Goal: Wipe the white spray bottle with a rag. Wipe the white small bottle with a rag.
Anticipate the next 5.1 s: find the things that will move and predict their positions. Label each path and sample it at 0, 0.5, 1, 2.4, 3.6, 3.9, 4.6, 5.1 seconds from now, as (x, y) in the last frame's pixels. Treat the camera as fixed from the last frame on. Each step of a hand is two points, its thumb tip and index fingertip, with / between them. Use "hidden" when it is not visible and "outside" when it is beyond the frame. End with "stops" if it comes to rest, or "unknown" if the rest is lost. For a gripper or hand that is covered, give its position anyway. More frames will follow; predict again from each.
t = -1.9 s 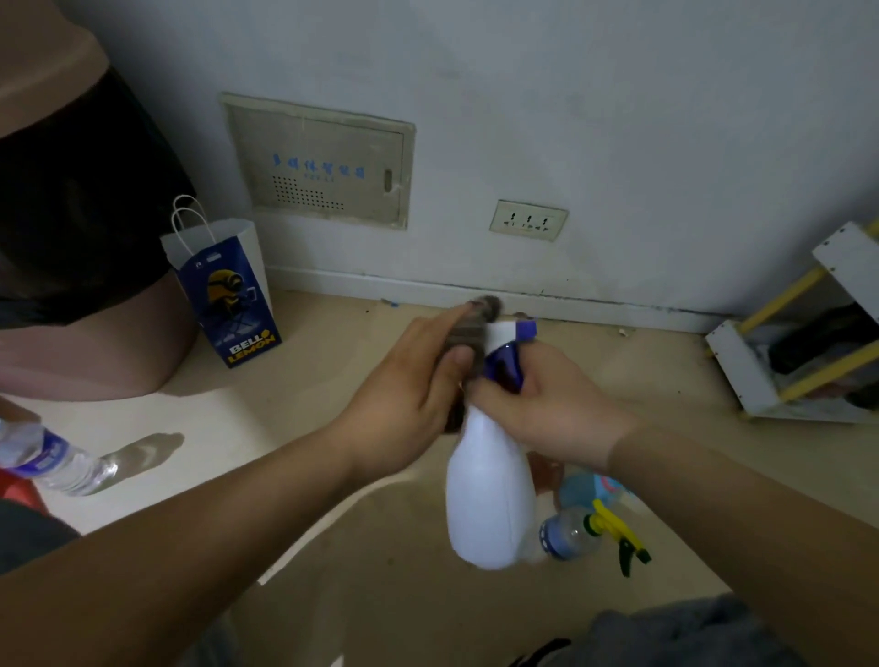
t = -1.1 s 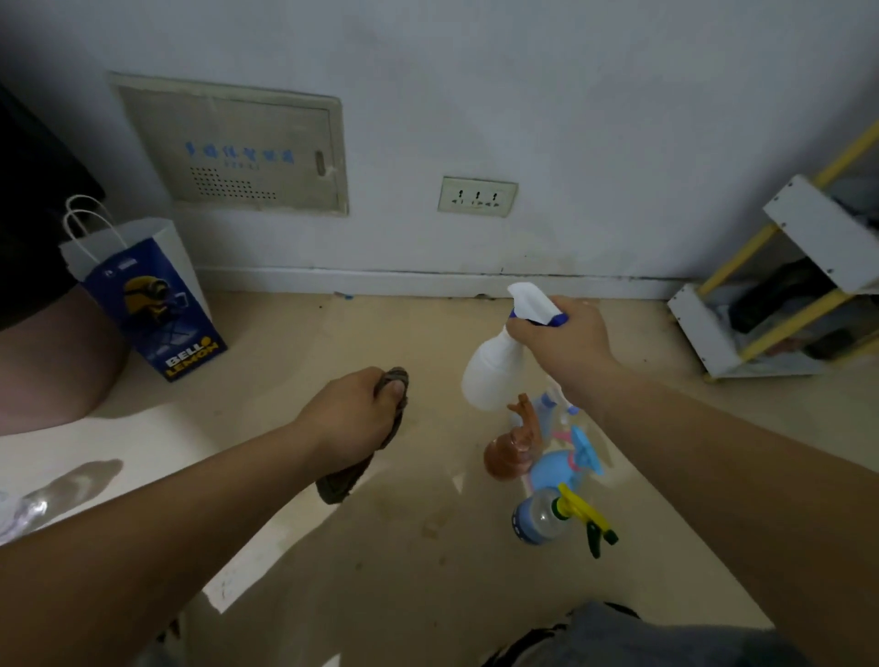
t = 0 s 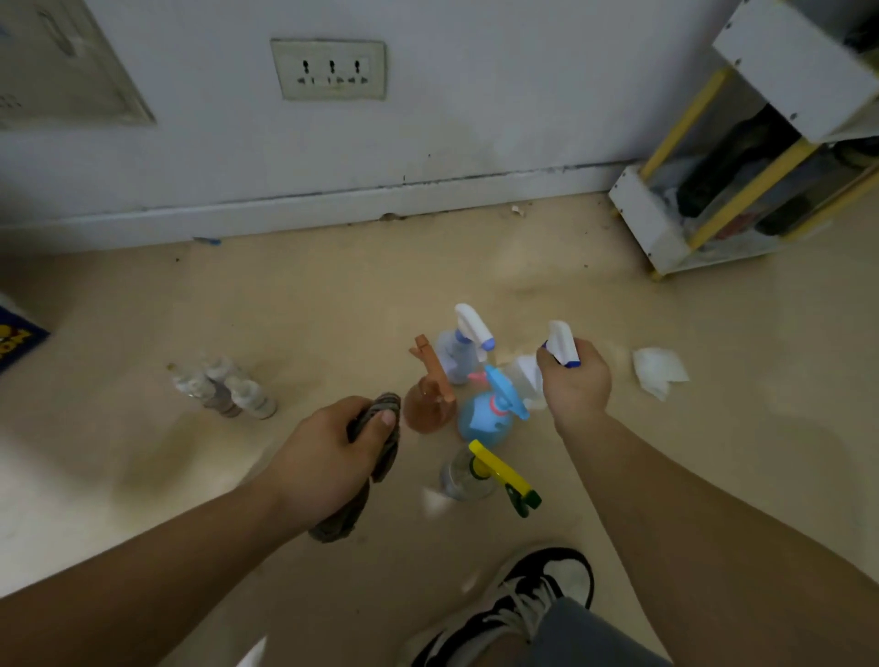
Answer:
white trigger spray bottle: (532, 371) (483, 392) (367, 439) stops
dark striped rag: (368, 470) (323, 490) (155, 566) outside outside outside outside outside
small white bottle: (253, 397) (253, 397) (253, 397) (168, 345) (41, 283) (13, 286) outside outside
left hand: (388, 407)/(386, 431) (345, 414)/(348, 439) (165, 467)/(157, 516) outside outside outside outside outside
right hand: (544, 352)/(550, 354) (509, 332)/(553, 301) (217, 395)/(242, 382) (113, 272)/(123, 294) outside outside outside outside

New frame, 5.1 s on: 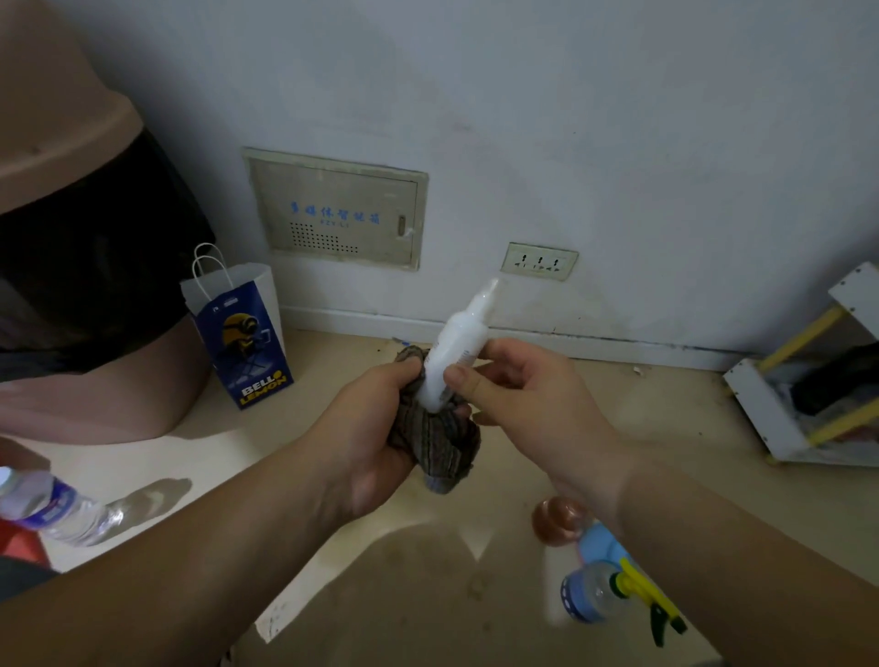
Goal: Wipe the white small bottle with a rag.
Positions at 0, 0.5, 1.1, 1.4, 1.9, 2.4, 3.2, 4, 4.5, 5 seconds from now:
dark striped rag: (434, 433) (426, 457) (430, 465) (411, 446) (439, 437) (432, 443) (418, 436) (430, 479) (499, 414) (487, 402)
small white bottle: (455, 353) (478, 359) (455, 402) (443, 430) (466, 457) (460, 442) (458, 437) (465, 469) (479, 452) (491, 437)
left hand: (420, 374)/(451, 379) (433, 380)/(454, 392) (458, 379)/(465, 375) (436, 367)/(448, 365) (438, 367)/(472, 401) (421, 384)/(446, 381) (404, 377)/(441, 380) (441, 410)/(483, 454) (497, 455)/(502, 400) (479, 432)/(513, 393)
right hand: (454, 371)/(456, 354) (463, 366)/(483, 355) (435, 429)/(470, 409) (444, 422)/(434, 413) (439, 445)/(449, 429) (436, 424)/(451, 415) (437, 428)/(458, 410) (468, 373)/(492, 419) (504, 373)/(523, 411) (509, 372)/(534, 413)

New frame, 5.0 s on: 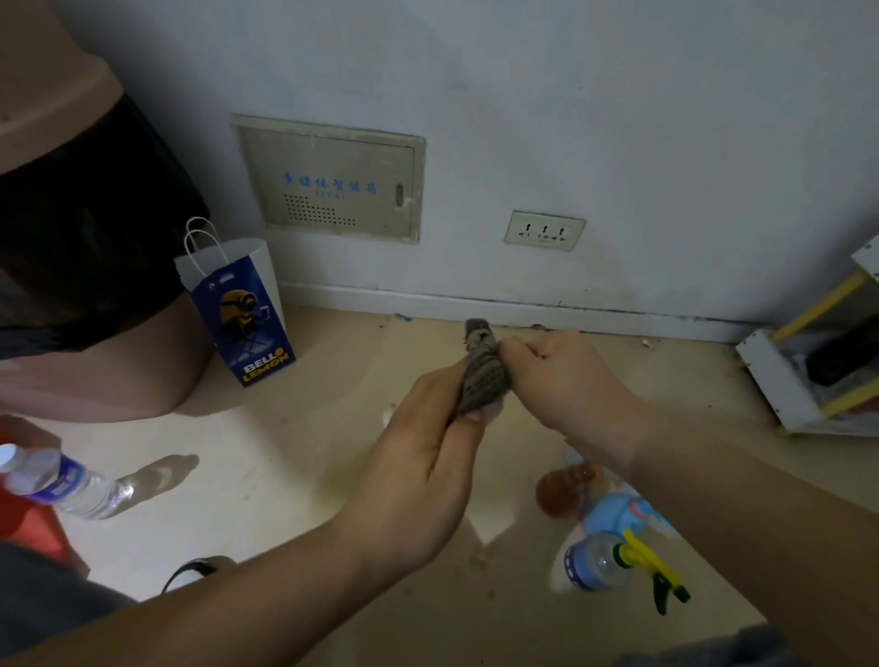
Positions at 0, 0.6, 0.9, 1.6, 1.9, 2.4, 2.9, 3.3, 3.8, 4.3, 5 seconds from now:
dark striped rag: (481, 371) (419, 425) (445, 449) (430, 410) (440, 392) (454, 382) (434, 406) (433, 378) (456, 450) (450, 522) (502, 409)
small white bottle: (488, 408) (455, 376) (462, 373) (454, 356) (503, 348) (475, 437) (480, 403) (483, 428) (489, 388) (466, 454) hidden
left hand: (473, 402)/(508, 361) (411, 394)/(439, 397) (438, 388)/(480, 406) (433, 369)/(462, 373) (412, 345)/(433, 357) (471, 328)/(457, 339) (426, 328)/(470, 351) (469, 345)/(471, 366) (449, 352)/(495, 387) (480, 380)/(504, 447) (515, 434)/(510, 388)
right hand: (507, 342)/(532, 383) (461, 353)/(474, 370) (450, 378)/(450, 386) (436, 371)/(455, 372) (481, 343)/(493, 357) (455, 424)/(469, 437) (450, 392)/(470, 411) (446, 440)/(469, 438) (462, 407)/(493, 408) (494, 333)/(524, 394) (514, 369)/(534, 405)

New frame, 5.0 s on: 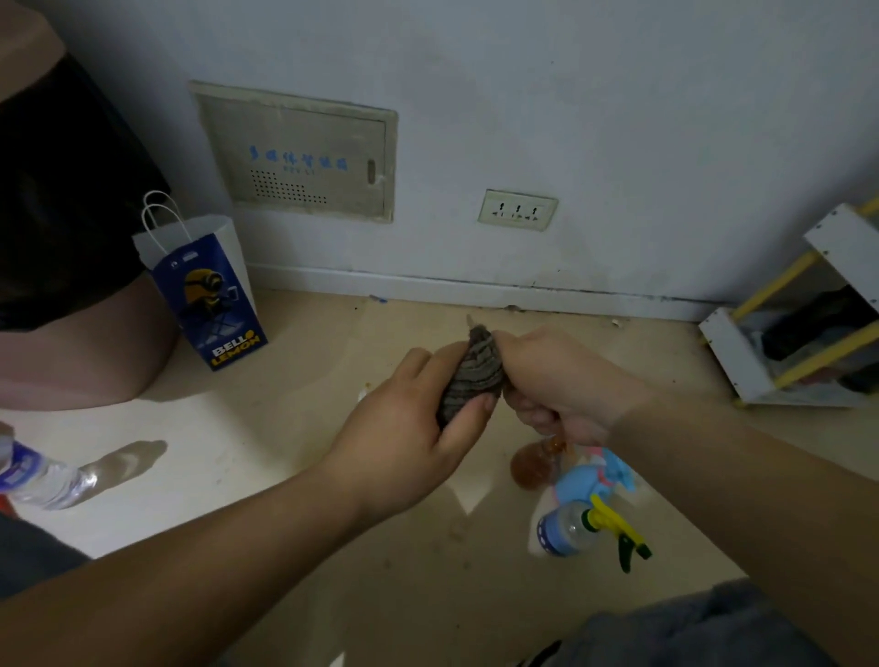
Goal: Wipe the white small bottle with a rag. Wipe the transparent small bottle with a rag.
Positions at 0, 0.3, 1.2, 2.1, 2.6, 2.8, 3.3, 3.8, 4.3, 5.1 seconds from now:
dark striped rag: (472, 375) (493, 380) (406, 557) (352, 522) (324, 476) (328, 473) (341, 466) (370, 437) (325, 403) (433, 384)
small transparent bottle with purple label: hidden hidden (379, 419) (379, 419) (378, 408) (378, 408) (408, 404) (454, 376) (436, 342) (478, 331)
left hand: (484, 398)/(480, 355) (495, 400)/(494, 388) (442, 497)/(433, 541) (369, 459)/(360, 495) (331, 430)/(333, 450) (334, 429)/(336, 447) (361, 445)/(340, 444) (396, 392)/(381, 395) (356, 339)/(345, 358) (416, 340)/(448, 333)
right hand: (485, 337)/(504, 371) (507, 356)/(527, 391) (543, 553)/(553, 556) (415, 460)/(429, 466) (368, 395)/(377, 405) (375, 395)/(373, 408) (423, 372)/(433, 394) (457, 291)/(493, 328) (468, 274)/(472, 322) (511, 274)/(489, 311)

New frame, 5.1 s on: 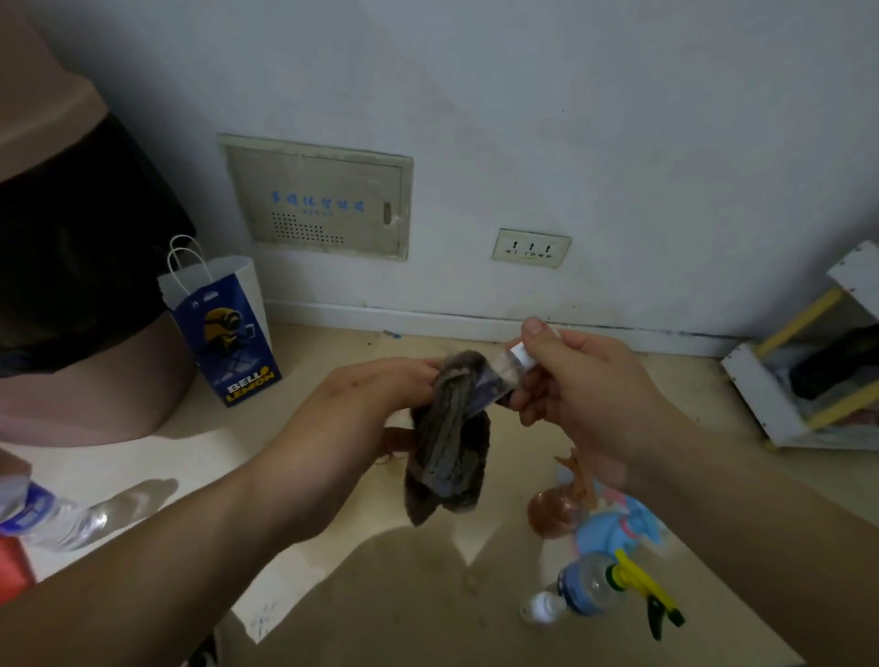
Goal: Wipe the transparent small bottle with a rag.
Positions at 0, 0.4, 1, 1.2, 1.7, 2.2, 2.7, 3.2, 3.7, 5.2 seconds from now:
dark striped rag: (448, 440) (430, 449) (381, 380) (460, 409) (433, 440) (429, 481) (454, 452) (413, 534) (399, 508) (414, 514)
small transparent bottle with purple label: (494, 381) (459, 387) (474, 402) (475, 413) (467, 405) (455, 424) (480, 415) (480, 429) (455, 388) (479, 463)
left hand: (431, 393)/(464, 386) (417, 339)/(438, 385) (471, 414)/(464, 418) (477, 422)/(477, 419) (427, 352)/(440, 405) (450, 362)/(467, 413) (484, 399)/(472, 439) (474, 390)/(475, 441) (405, 365)/(441, 414) (443, 403)/(434, 441)
right hand: (528, 325)/(505, 361) (493, 357)/(472, 379) (468, 365)/(459, 419) (471, 369)/(468, 431) (490, 332)/(501, 410) (459, 378)/(486, 424) (479, 359)/(496, 442) (468, 379)/(489, 447) (462, 393)/(456, 420) (458, 480)/(480, 465)

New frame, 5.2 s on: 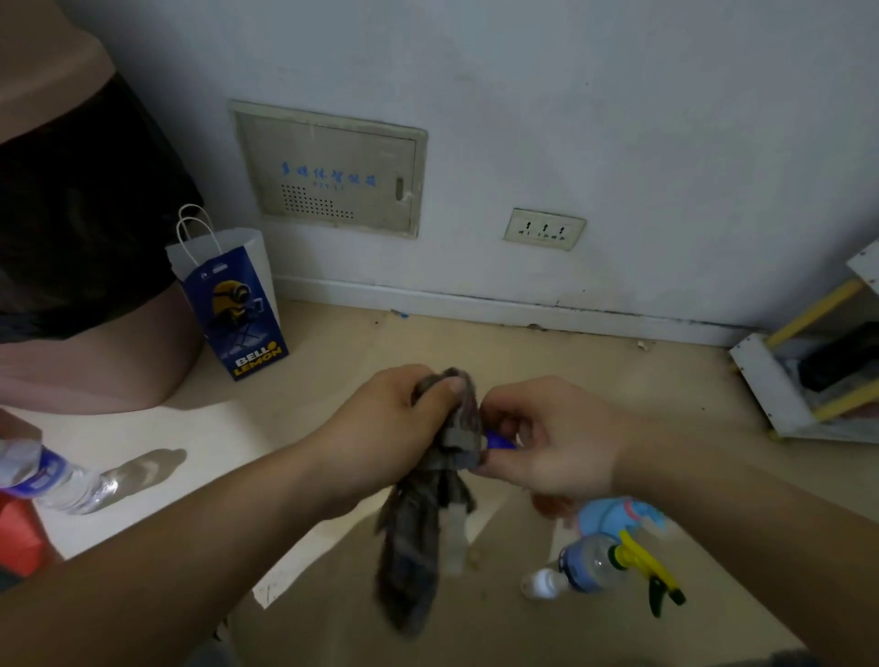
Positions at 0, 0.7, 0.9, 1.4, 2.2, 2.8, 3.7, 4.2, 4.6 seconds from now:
dark striped rag: (429, 488) (379, 401) (396, 434) (438, 482) (447, 448) (471, 447) (525, 518) (563, 538) (577, 531)
small transparent bottle with purple label: (494, 440) (511, 414) (521, 427) (524, 453) (501, 424) (508, 382) (612, 448) (732, 513) (695, 559)
left hand: (460, 379)/(449, 417) (367, 315)/(389, 344) (381, 327)/(403, 355) (467, 368)/(488, 392) (428, 357)/(479, 402) (498, 430)/(499, 367) (609, 431)/(615, 496) (613, 483)/(611, 501) (605, 492)/(597, 506)
right hand: (474, 456)/(496, 442) (509, 434)/(519, 415) (513, 441)/(517, 428) (503, 449)/(511, 440) (482, 428)/(510, 420) (502, 422)/(474, 408) (608, 403)/(608, 463) (801, 467)/(829, 533) (716, 536)/(724, 554)

